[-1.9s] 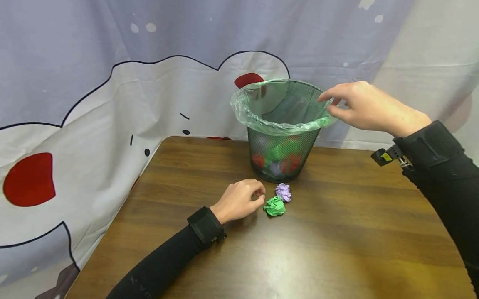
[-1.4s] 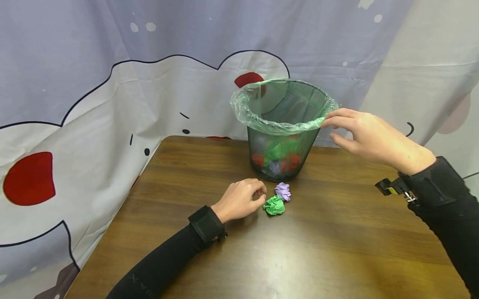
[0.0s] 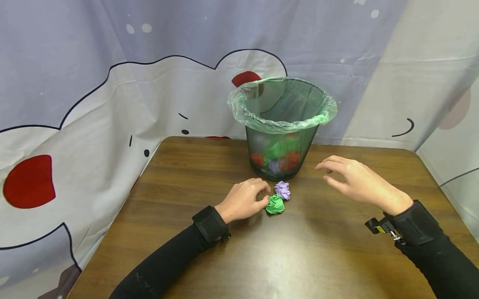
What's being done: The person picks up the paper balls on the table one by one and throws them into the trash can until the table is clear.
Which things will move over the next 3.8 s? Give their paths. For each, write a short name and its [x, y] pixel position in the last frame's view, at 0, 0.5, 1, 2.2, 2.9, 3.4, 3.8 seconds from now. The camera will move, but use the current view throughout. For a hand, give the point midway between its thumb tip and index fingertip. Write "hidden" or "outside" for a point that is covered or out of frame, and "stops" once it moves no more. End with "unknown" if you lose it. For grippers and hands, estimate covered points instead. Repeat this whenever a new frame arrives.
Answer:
green crumpled paper ball: [275, 204] [275, 204] [276, 209] [276, 188] [279, 151] [277, 119] [274, 92]
left hand: [265, 195] [269, 194] [275, 208] [274, 187] [276, 150] [275, 118] [273, 92]
right hand: [317, 173] [313, 182] [313, 185] [313, 189] stops

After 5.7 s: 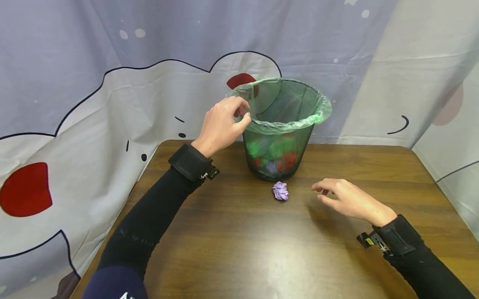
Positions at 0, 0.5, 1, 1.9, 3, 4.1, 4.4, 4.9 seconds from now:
purple crumpled paper ball: [280, 191] [280, 191] [280, 191] [280, 191] [286, 195] [301, 169] [306, 156] [312, 122]
left hand: [245, 114] [245, 140] [245, 160] [245, 180] [246, 184] [247, 187] stops
right hand: [309, 192] [308, 192] [302, 191] [286, 191] [280, 194] [297, 170] [302, 159] [307, 126]

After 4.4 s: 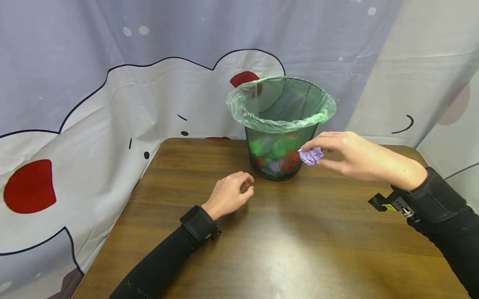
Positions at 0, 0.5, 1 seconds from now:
purple crumpled paper ball: [311, 155] [317, 121] [309, 93]
right hand: [306, 158] [312, 125] [304, 96]

